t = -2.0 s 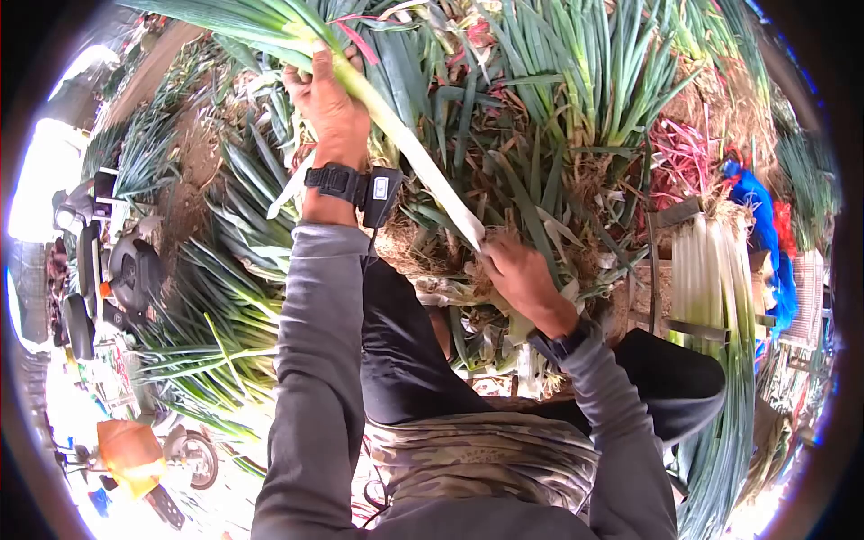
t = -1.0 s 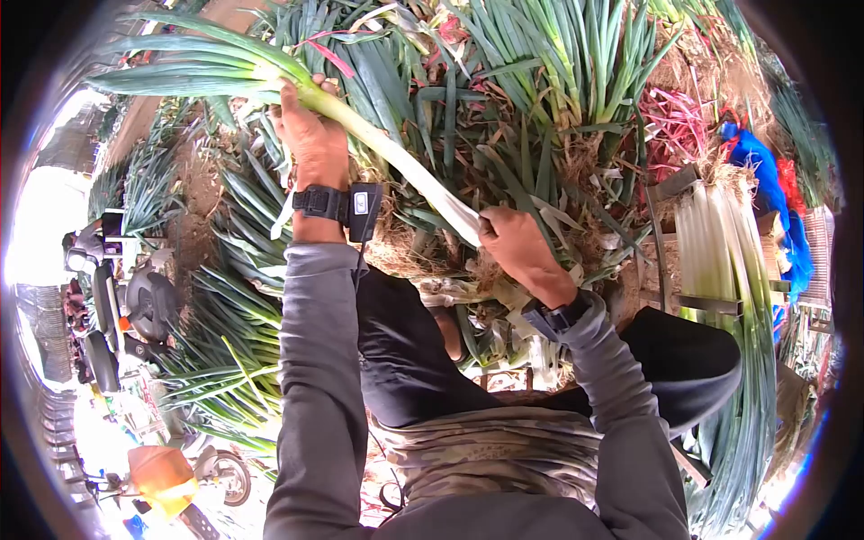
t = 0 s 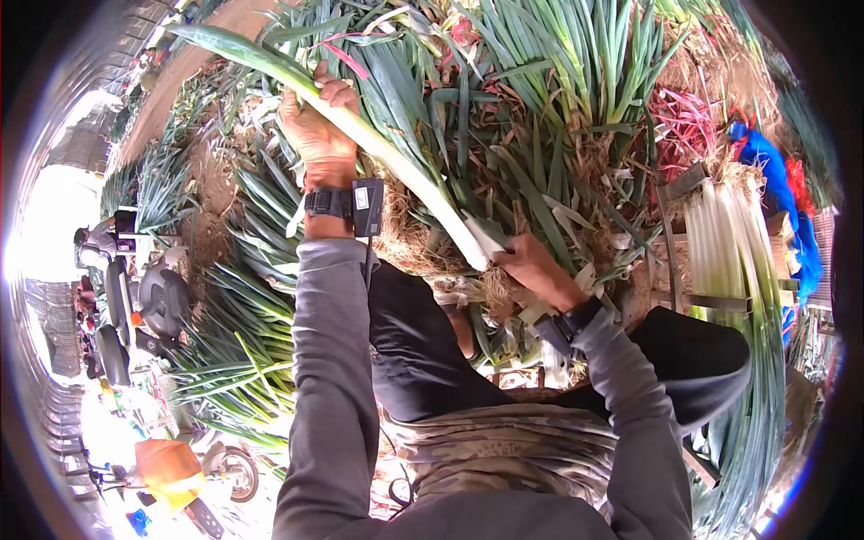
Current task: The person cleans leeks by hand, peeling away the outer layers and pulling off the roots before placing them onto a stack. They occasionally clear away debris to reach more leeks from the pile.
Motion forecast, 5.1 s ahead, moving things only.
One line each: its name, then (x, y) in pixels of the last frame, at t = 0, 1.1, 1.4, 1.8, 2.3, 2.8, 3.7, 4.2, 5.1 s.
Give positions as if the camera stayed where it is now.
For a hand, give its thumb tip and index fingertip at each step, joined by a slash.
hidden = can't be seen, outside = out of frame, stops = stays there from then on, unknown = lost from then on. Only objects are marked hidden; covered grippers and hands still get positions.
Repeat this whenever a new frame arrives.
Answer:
long leek with white stalk: (362, 132) (361, 170) (398, 183) (373, 99) (468, 65) hidden (772, 310) (770, 306) (771, 299)
pale outer leek layer: (483, 238) (544, 301) (556, 312) (549, 313) stops
left hand: (285, 84)/(323, 62) (323, 140)/(313, 138) (354, 135)/(342, 126) (306, 100)/(321, 96) (446, 74)/(450, 68) (561, 128)/(555, 128) (757, 240)/(762, 229) (748, 239)/(750, 236) (757, 247)/(766, 238)
right hand: (495, 254)/(503, 258) (504, 347)/(511, 326) (561, 386)/(550, 386) (660, 288)/(670, 254) (484, 92)/(493, 65) unknown

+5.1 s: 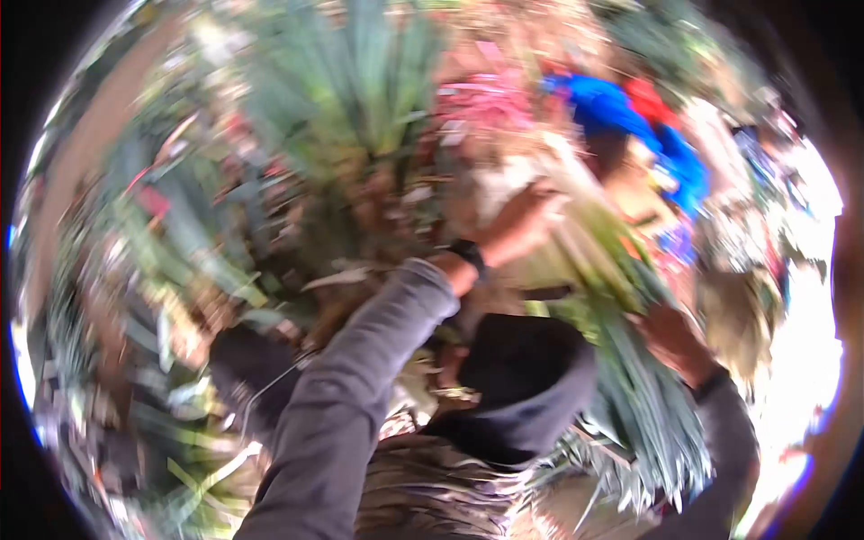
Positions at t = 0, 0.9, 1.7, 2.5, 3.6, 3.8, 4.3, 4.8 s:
slender leek with green leaves: (203, 236) (218, 278) (186, 299) (186, 272) (144, 295) (142, 301) (145, 309) (137, 291)
left hand: (557, 217)/(567, 200) (137, 278)/(142, 268) (175, 266)/(187, 263) (172, 246)/(176, 227) (131, 261)/(140, 240) (134, 274)/(148, 255) (140, 275)/(134, 249) (97, 275)/(109, 265)
right hand: (643, 329)/(635, 320) (251, 287)/(260, 275) (248, 322)/(262, 318) (214, 295)/(219, 271) (168, 310)/(172, 296) (170, 300)/(159, 291) (164, 314)/(157, 289) (300, 341)/(304, 319)

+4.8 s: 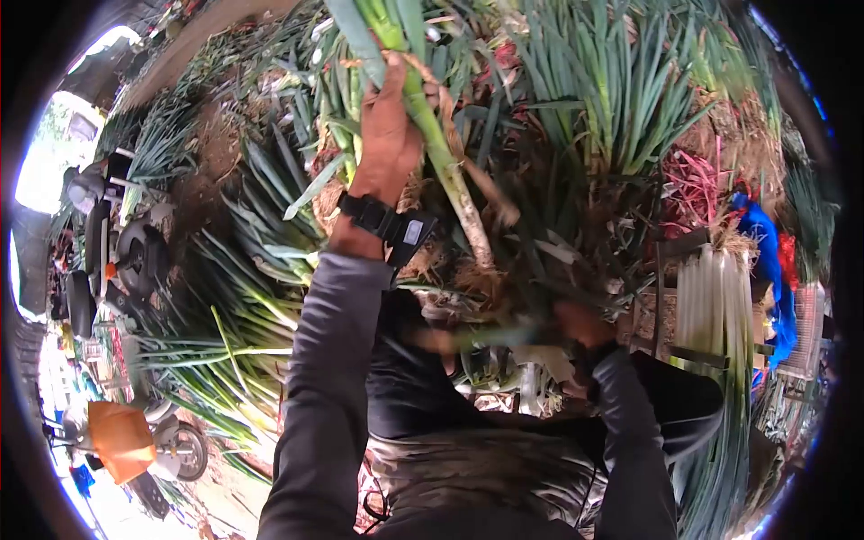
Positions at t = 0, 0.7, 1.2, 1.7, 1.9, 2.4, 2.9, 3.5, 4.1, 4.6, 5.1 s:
slender leek with green leaves: (421, 115) (499, 133) (505, 141) (491, 134) (459, 134) (454, 147) (420, 165) (417, 112) (409, 127) (444, 108) (533, 133)
left hand: (392, 54)/(411, 61) (470, 64)/(491, 52) (482, 77)/(496, 75) (451, 70)/(463, 72) (410, 68)/(423, 71) (433, 100)/(424, 85) (373, 129)/(365, 104) (383, 51)/(368, 48) (394, 97)/(379, 98) (419, 58)/(412, 55) (540, 85)/(541, 76)
right hand: (533, 285)/(543, 268) (523, 203)/(528, 186) (523, 208)/(537, 189) (543, 217)/(542, 221) (530, 249)/(535, 230) (513, 325)/(532, 313) (546, 359)/(553, 350) (570, 273)/(578, 252) (512, 277)/(499, 267) (656, 336)/(645, 319) (545, 149)/(545, 138)

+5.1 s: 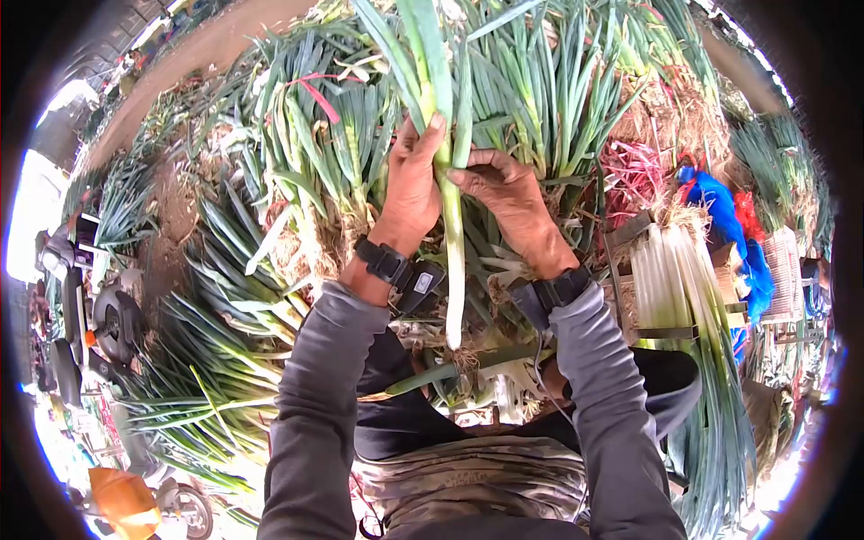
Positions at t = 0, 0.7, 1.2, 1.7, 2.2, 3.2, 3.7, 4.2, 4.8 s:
slender leek with green leaves: (443, 162) (390, 158) (436, 141) (440, 168) (409, 161) (349, 160) (346, 160) (301, 179) (290, 148)
left hand: (440, 118)/(444, 108) (379, 120)/(374, 109) (418, 118)/(432, 119) (439, 150)/(453, 135) (404, 121)/(374, 110) (331, 112)/(299, 102) (305, 113)/(287, 111) (251, 147)/(249, 148) (251, 124)/(251, 120)
right hand: (455, 175)/(456, 164) (543, 208)/(541, 200) (456, 226)/(463, 216) (461, 251)/(465, 233) (473, 243)/(483, 241) (425, 264)/(435, 258) (457, 279)/(465, 256) (510, 323)/(517, 315) (429, 256)/(434, 246)

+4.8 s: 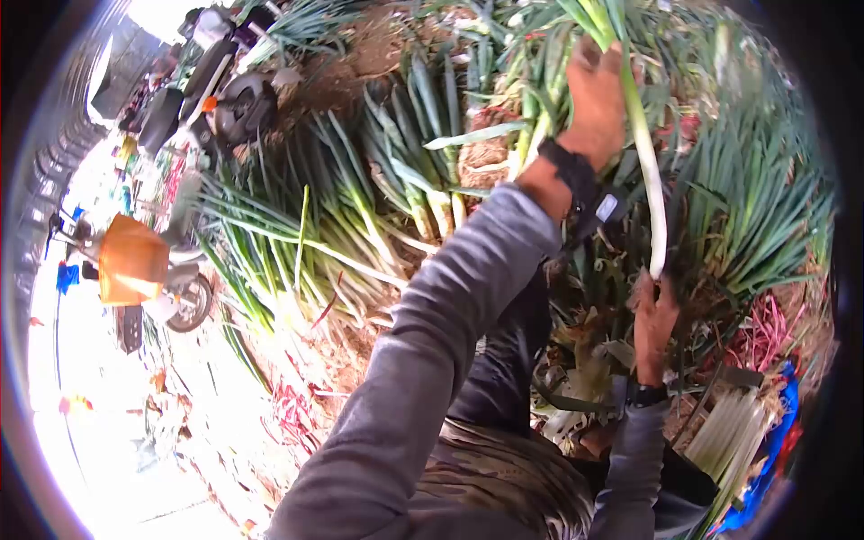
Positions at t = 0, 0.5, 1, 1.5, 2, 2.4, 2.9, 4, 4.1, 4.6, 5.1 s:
slender leek with green leaves: (630, 94) (338, 192) hidden hidden hidden hidden hidden hidden hidden hidden hidden
leek with muddy roots: hidden hidden (585, 154) (630, 172) (687, 206) (735, 216) (696, 213) (719, 237) stops
thick leek with broad leaves: hidden hidden hidden hidden hidden hidden (718, 177) (622, 178) (621, 179) (664, 220) (711, 240)
left hand: (616, 42)/(609, 37) (335, 167)/(326, 158) (489, 175)/(488, 176) (525, 179)/(522, 181) (608, 165)/(599, 176) (731, 177)/(725, 182) (749, 207)/(746, 203) (672, 132)/(673, 137) (673, 134)/(672, 138) (692, 156)/(685, 149) (700, 207)/(696, 170)
right hand: (643, 277)/(648, 270) (611, 290)/(614, 287) (542, 212)/(561, 206) (646, 257)/(638, 250) (701, 338)/(705, 296) (745, 416)/(741, 379) (677, 350)/(678, 332) (602, 228)/(615, 227) (597, 233)/(605, 237) (636, 300)/(636, 301) (678, 361)/(701, 343)

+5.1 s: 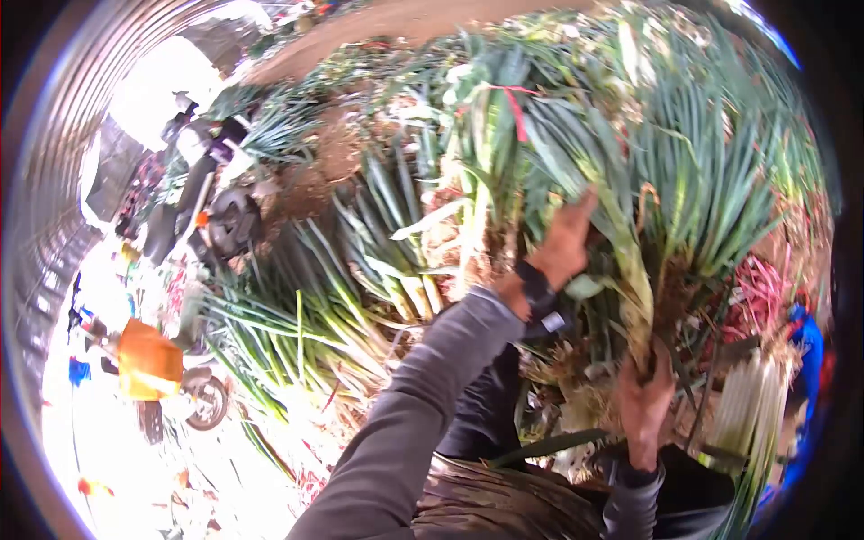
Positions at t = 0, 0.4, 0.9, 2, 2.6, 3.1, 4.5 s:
thick leek with broad leaves: (621, 243) (631, 189) (600, 203) (551, 227) (554, 191) (605, 211) (629, 196)
left hand: (608, 218)/(598, 187) (637, 187)/(634, 164) (594, 152)/(606, 149) (540, 192)/(541, 163) (537, 142)/(538, 147) (608, 164)/(620, 168) (640, 183)/(633, 175)
right hand: (631, 360)/(652, 335) (616, 369)/(641, 347) (624, 238)/(619, 232) (601, 415)/(610, 407) (679, 402)/(680, 393) (634, 222)/(630, 207) (625, 234)/(650, 209)

